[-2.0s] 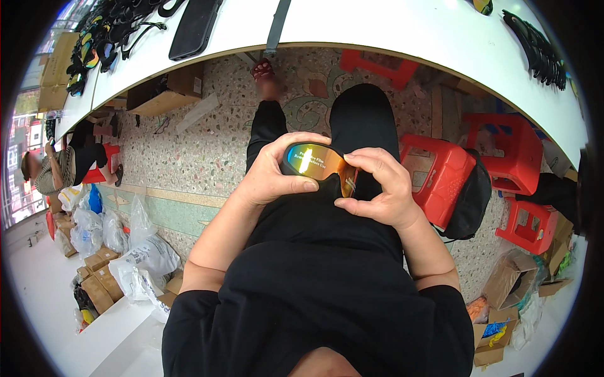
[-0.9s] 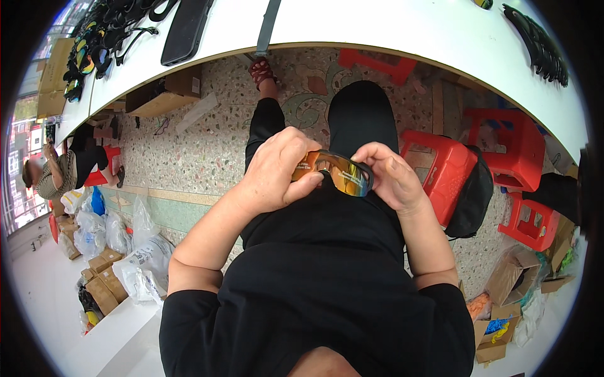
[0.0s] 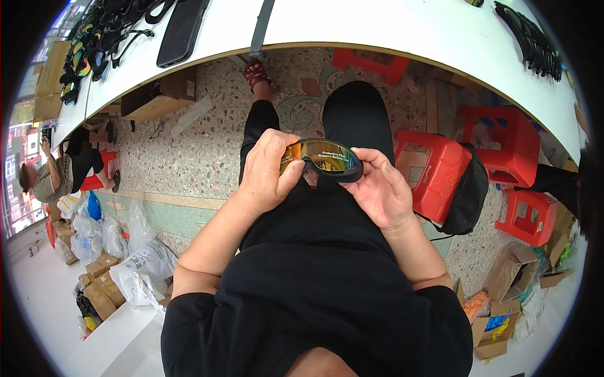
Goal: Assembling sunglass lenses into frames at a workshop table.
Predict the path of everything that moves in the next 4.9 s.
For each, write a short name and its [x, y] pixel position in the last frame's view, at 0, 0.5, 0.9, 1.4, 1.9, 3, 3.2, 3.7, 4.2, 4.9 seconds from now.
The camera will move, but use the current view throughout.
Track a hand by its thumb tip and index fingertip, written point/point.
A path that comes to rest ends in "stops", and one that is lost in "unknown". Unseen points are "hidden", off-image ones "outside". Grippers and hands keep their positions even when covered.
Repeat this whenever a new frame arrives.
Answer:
mirrored orange lens: [319, 155] [323, 148] [328, 132] [337, 143] [350, 149] [344, 165] [344, 166] [338, 164] [333, 128] [320, 125]
black goggle frame: [321, 160] [324, 150] [329, 136] [338, 146] [352, 154] [345, 170] [345, 169] [341, 168] [329, 133] [316, 131]
left hand: [304, 163]/[295, 140] [317, 162]/[298, 133] [325, 152]/[301, 126] [333, 157]/[317, 131] [354, 181]/[327, 137] [339, 181]/[329, 150] [341, 188]/[330, 152] [329, 169]/[326, 143] [256, 127]/[260, 117] [332, 137]/[333, 128]
right hand: [383, 162]/[357, 145] [371, 161]/[357, 131] [344, 188]/[357, 133] [365, 152]/[359, 151] [347, 162]/[351, 145] [351, 190]/[351, 146] [344, 175]/[348, 150] [340, 186]/[347, 150] [347, 154]/[356, 131] [330, 161]/[341, 138]

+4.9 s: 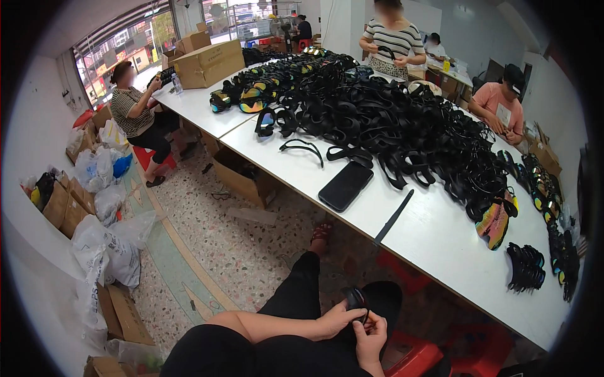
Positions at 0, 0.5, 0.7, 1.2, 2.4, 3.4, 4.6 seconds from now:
mirrored orange lens: [360, 299] [369, 313] [363, 315] [354, 311] [361, 306] [375, 323] [373, 337]
black goggle frame: [355, 301] [366, 313] [359, 315] [350, 309] [357, 308] [369, 317] [370, 339]
thin black lens rim: hidden hidden hidden hidden [463, 221] [380, 335] [375, 338]
left hand: [363, 309]/[364, 305] [368, 329]/[368, 318] [362, 330]/[368, 322] [358, 322]/[360, 319] [363, 321]/[365, 318] [371, 337]/[378, 326] [376, 323]/[378, 312]
right hand: [351, 323]/[366, 313] [362, 327]/[374, 313] [357, 323]/[367, 311] [457, 261]/[454, 260] [484, 235]/[487, 230] [386, 329]/[393, 318] [388, 328]/[388, 321]

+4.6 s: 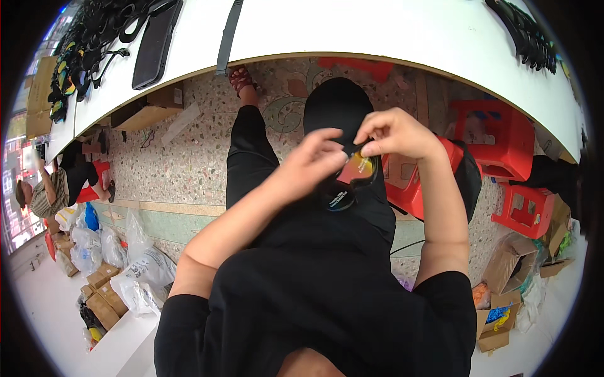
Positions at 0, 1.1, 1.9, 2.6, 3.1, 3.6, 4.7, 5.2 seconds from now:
left hand: [340, 157]/[338, 136] [347, 164]/[346, 140] [341, 163]/[339, 153] [341, 160]/[342, 157] [335, 180]/[329, 172] [339, 182]/[324, 179] [330, 147]/[326, 141] [344, 161]/[349, 147]
right hand: [364, 154]/[360, 143] [363, 170]/[368, 160] [356, 166]/[359, 147] [367, 159]/[365, 150] [362, 161]/[364, 159] [350, 182]/[366, 165] [337, 196]/[368, 154] [369, 160]/[366, 154]

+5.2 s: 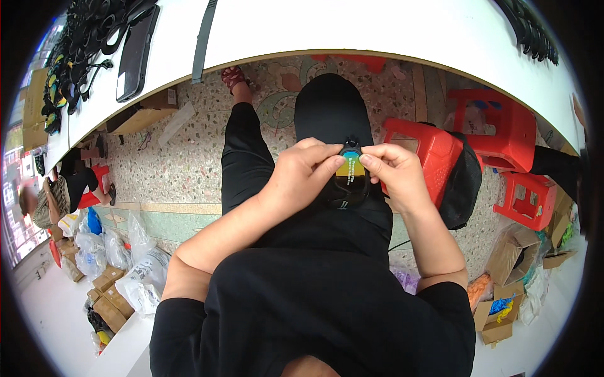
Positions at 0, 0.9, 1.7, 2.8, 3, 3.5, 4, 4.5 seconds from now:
mirrored orange lens: [349, 177] [355, 186] [350, 174] [323, 178] [322, 179] [322, 183] [331, 190] [332, 189]
black goggle frame: [347, 180] [353, 188] [348, 178] [324, 184] [324, 185] [324, 188] [332, 194] [332, 193]
thin black lens rim: [350, 173] [357, 180] [350, 173] [324, 179] [323, 180] [323, 184] [331, 189] [332, 189]
left hand: [335, 161]/[340, 146] [355, 166]/[348, 167] [339, 178]/[332, 171] [315, 187]/[309, 163] [315, 187]/[308, 164] [318, 192]/[310, 167] [327, 206]/[318, 174] [317, 210]/[315, 194]
right hand: [362, 159]/[358, 152] [362, 176]/[366, 166] [344, 186]/[360, 150] [335, 203]/[342, 187] [335, 199]/[340, 186] [339, 202]/[339, 189] [338, 210]/[338, 175] [337, 201]/[340, 185]

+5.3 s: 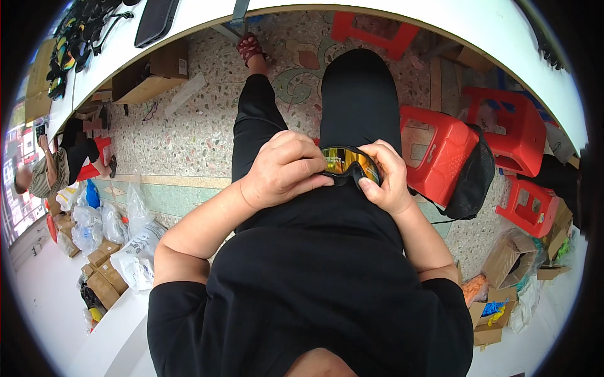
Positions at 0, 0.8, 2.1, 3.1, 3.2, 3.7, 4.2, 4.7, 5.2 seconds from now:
mirrored orange lens: [347, 161] [355, 161] [352, 162] [343, 161] [347, 163] [348, 160] [344, 161] [360, 175] [354, 161]
black goggle frame: [348, 167] [355, 162] [352, 164] [342, 164] [344, 165] [345, 162] [344, 162] [359, 175] [354, 163]
thin black lens rim: [348, 160] [355, 159] [352, 160] [343, 158] [346, 161] [347, 158] [346, 155] [359, 170] [355, 158]
left hand: [326, 185]/[324, 165] [343, 172]/[347, 142] [345, 170]/[342, 150] [337, 157]/[334, 143] [335, 152]/[331, 144] [335, 145]/[330, 144] [340, 178]/[338, 151] [345, 176]/[348, 155] [340, 162]/[339, 144]
right hand: [357, 182]/[361, 153] [351, 179]/[363, 143] [346, 184]/[347, 148] [336, 184]/[340, 151] [336, 180]/[340, 149] [336, 176]/[343, 144] [352, 174]/[347, 145] [347, 175]/[353, 158] [346, 191]/[350, 145]

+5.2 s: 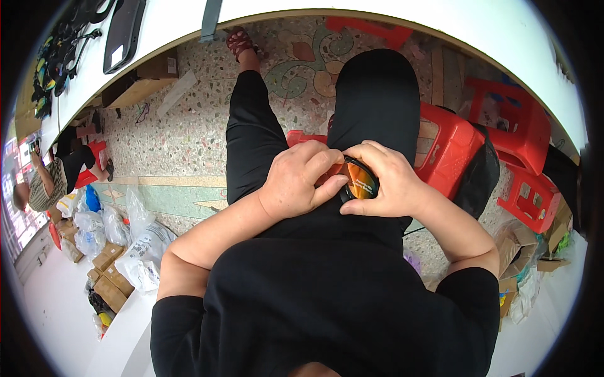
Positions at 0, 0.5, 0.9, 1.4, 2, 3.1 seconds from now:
mirrored orange lens: [353, 176] [357, 174] [355, 172] [342, 184] [351, 184] [352, 180]
black goggle frame: [353, 179] [354, 176] [353, 174] [343, 189] [352, 188] [354, 185]
thin black lens rim: [354, 173] [356, 172] [354, 170] [343, 183] [351, 183] [352, 179]
left hand: [338, 177]/[337, 159] [346, 167]/[342, 156] [341, 161]/[338, 154] [326, 212]/[335, 160] [340, 205]/[347, 161] [337, 190]/[340, 160]
right hand: [344, 209]/[349, 159] [344, 189]/[353, 159] [342, 188]/[350, 159] [359, 214]/[365, 165] [354, 199]/[368, 165] [349, 198]/[375, 154]

